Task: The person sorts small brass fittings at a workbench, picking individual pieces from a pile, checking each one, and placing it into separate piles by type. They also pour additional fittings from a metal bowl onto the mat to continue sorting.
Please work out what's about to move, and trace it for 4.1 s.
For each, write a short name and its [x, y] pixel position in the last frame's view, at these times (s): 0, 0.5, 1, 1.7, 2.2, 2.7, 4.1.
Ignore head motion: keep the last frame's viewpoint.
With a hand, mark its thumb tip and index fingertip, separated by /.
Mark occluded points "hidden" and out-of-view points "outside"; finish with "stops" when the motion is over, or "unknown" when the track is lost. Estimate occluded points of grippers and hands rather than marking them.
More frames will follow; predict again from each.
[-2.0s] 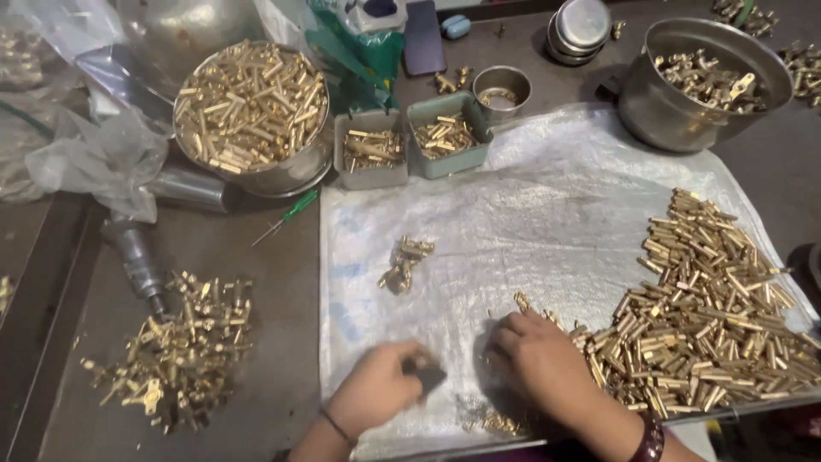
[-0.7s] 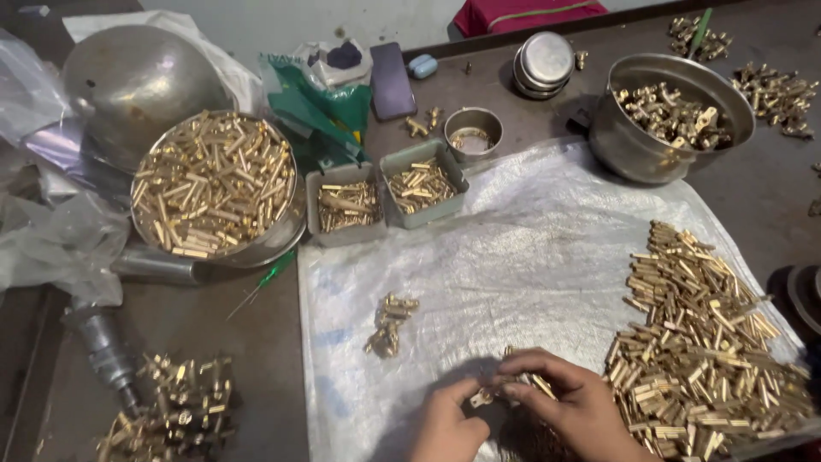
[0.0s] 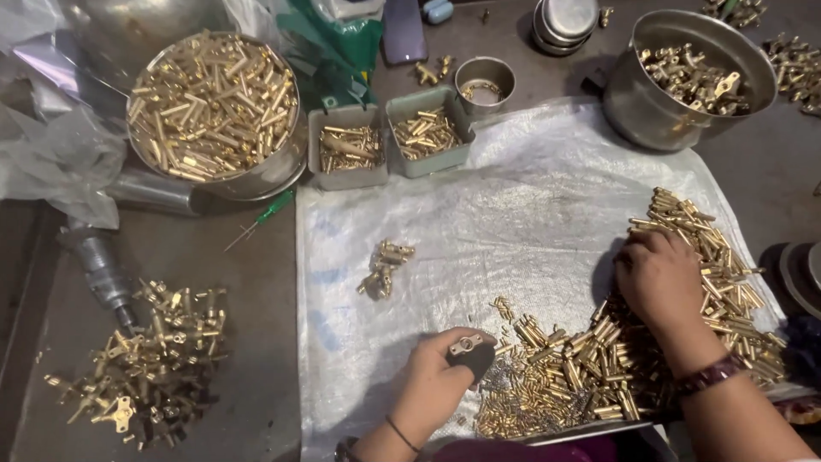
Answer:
brass T-shaped fitting: [467, 345] [484, 348] [483, 370] [433, 320] [445, 333] [456, 352] [436, 387]
left hand: [477, 364]/[493, 341] [486, 371]/[496, 355] [498, 383]/[504, 378] [432, 296]/[448, 320] [443, 309]/[458, 335] [441, 330]/[454, 340] [440, 402]/[460, 388]
right hand: [618, 263]/[625, 250] [502, 334]/[494, 326] [494, 367]/[493, 350] [563, 282]/[549, 263] [499, 316]/[490, 294] [471, 348]/[469, 331] [579, 424]/[573, 413]

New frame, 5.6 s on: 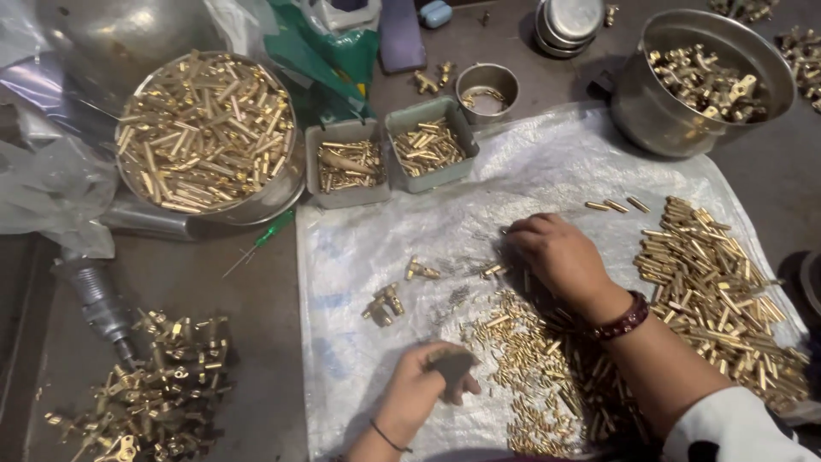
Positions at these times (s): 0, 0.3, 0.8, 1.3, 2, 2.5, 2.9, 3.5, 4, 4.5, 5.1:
brass T-shaped fitting: [444, 361] [444, 362] [465, 387] [455, 362] [464, 363] [447, 374] [438, 364] [436, 376] hidden hidden hidden
brass T-shaped fitting: [421, 269] [421, 269] [421, 269] [421, 269] [421, 269] [421, 269] [421, 269] [421, 269] [426, 348] stops
left hand: [455, 367]/[471, 359] [460, 370]/[472, 365] [487, 402]/[493, 379] [472, 375]/[484, 360] [478, 386]/[484, 373] [451, 342]/[465, 365] [433, 324]/[456, 359] [432, 337]/[448, 343] [422, 336]/[435, 320] [443, 365]/[452, 341] [447, 361]/[457, 346]
right hand: [517, 249]/[506, 237] [514, 299]/[505, 284] [478, 393]/[477, 380] [586, 242]/[590, 228] [477, 359]/[475, 346] [578, 290]/[576, 275] [505, 324]/[501, 310] [458, 353]/[462, 343] [445, 290]/[437, 274] [443, 322]/[438, 310] [541, 244]/[541, 229]

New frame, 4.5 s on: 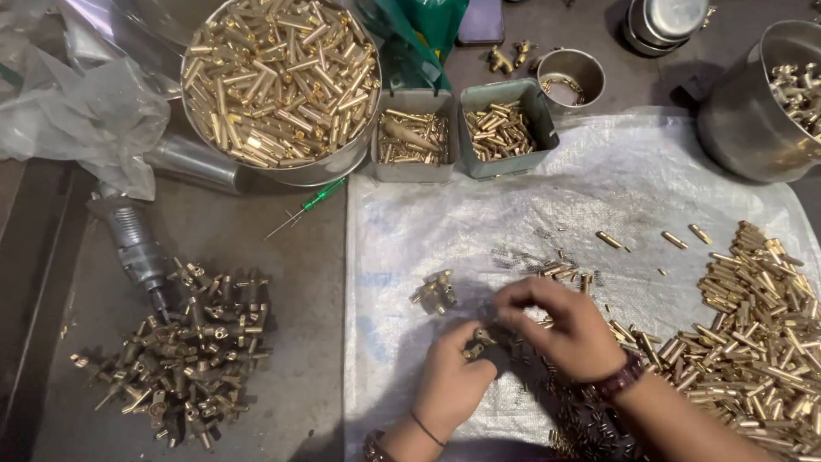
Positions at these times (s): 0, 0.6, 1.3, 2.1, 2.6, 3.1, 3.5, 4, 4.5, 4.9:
brass T-shaped fitting: [478, 344] [480, 341] [497, 362] [496, 367] [483, 376] [471, 356] [476, 361] hidden hidden hidden
brass T-shaped fitting: [427, 296] [427, 296] [427, 296] [427, 296] [427, 296] [427, 296] [427, 296] [427, 296] [413, 283] [415, 299]
brass cylindrical pin: [609, 239] [599, 238] [511, 351] [507, 361] hidden hidden hidden hidden hidden hidden
left hand: [491, 362]/[502, 338] [495, 358]/[505, 345] [510, 377]/[513, 360] [515, 385]/[523, 369] [512, 372]/[516, 369] [469, 308]/[491, 356] [471, 329]/[482, 333] [327, 335]/[325, 319] [401, 308]/[402, 298] [420, 321]/[436, 294]
right hand: [503, 319]/[498, 305] [604, 251]/[607, 236] [521, 348]/[515, 336] [522, 363]/[518, 347] [526, 380]/[516, 358] [517, 327]/[516, 312] [498, 362]/[499, 345] [545, 342]/[539, 332] [562, 370]/[558, 351] [594, 304]/[586, 290]

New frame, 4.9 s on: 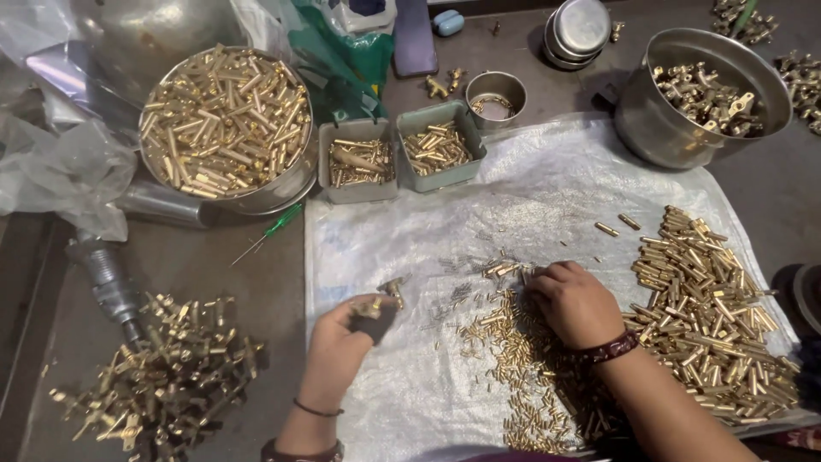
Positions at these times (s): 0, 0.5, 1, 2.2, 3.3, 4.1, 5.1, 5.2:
brass T-shaped fitting: [371, 308] [438, 306] [500, 354] [494, 345] [478, 361] [470, 349] [471, 360] [470, 360]
left hand: [377, 328]/[390, 302] [437, 327]/[445, 293] [495, 374]/[500, 339] [498, 371]/[507, 356] [481, 356]/[494, 365] [454, 323]/[475, 339] [463, 332]/[483, 348] [465, 336]/[483, 347]
right hand: [540, 298]/[532, 286] [554, 301]/[539, 285] [531, 362]/[528, 345] [527, 323]/[515, 309] [545, 301]/[543, 290] [487, 348]/[487, 336] stops

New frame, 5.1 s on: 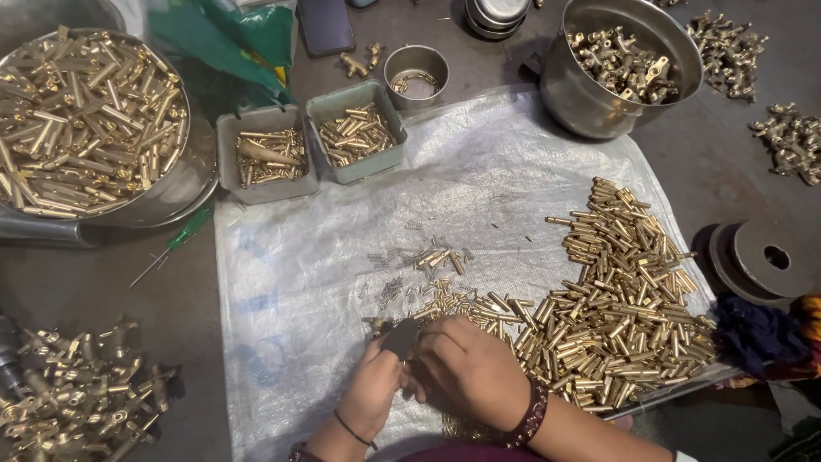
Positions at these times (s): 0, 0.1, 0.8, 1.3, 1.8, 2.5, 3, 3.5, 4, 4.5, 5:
brass T-shaped fitting: [376, 325] [376, 325] [376, 325] [383, 329] [342, 364] [419, 360] [395, 335] [432, 354] [429, 357] [417, 379] [396, 361]
left hand: [402, 336]/[424, 350] [405, 339]/[425, 349] [408, 347]/[427, 352] [375, 354]/[369, 329] [345, 390]/[360, 367] [429, 379]/[441, 351] [419, 347]/[426, 327] [431, 386]/[448, 354] [431, 385]/[451, 361] [433, 360]/[439, 377] [405, 328]/[420, 352]
right hand: [427, 360]/[426, 343] [425, 362]/[427, 345] [432, 366]/[435, 355] [446, 339]/[448, 326] [422, 300]/[426, 286] [434, 364]/[433, 349] [528, 285]/[523, 276] [483, 312]/[475, 283] [458, 329]/[451, 300] [446, 334]/[433, 300] [415, 293]/[411, 280]

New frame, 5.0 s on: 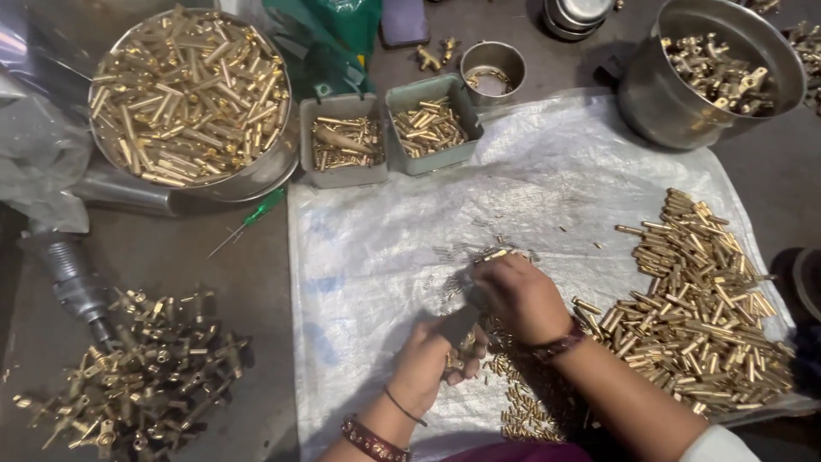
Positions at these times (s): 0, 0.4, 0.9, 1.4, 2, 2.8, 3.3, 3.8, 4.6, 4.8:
steel pot: [709, 74] [709, 74] [709, 74] [709, 74] [727, 73] [666, 139] [633, 178] [574, 219] [625, 227] [631, 172]
brass T-shaped fitting: [460, 352] [458, 356] [459, 365] [398, 304] hidden hidden [438, 264] [443, 270] [467, 283] [470, 279]
left hand: [471, 321]/[484, 346] [453, 314]/[475, 331] [465, 317]/[485, 334] [396, 310]/[406, 278] [458, 336]/[477, 310] [443, 241]/[461, 222] [439, 245]/[462, 220] [444, 247]/[463, 219] [472, 261]/[496, 226] [476, 254]/[500, 222]
right hand: [480, 288]/[478, 275] [478, 337]/[477, 327] [511, 293]/[508, 285] [459, 298]/[440, 281] [672, 114]/[698, 89] outside/[763, 120] [749, 141]/[697, 127] [664, 241]/[662, 210] [690, 282]/[732, 180] [699, 191]/[717, 149]

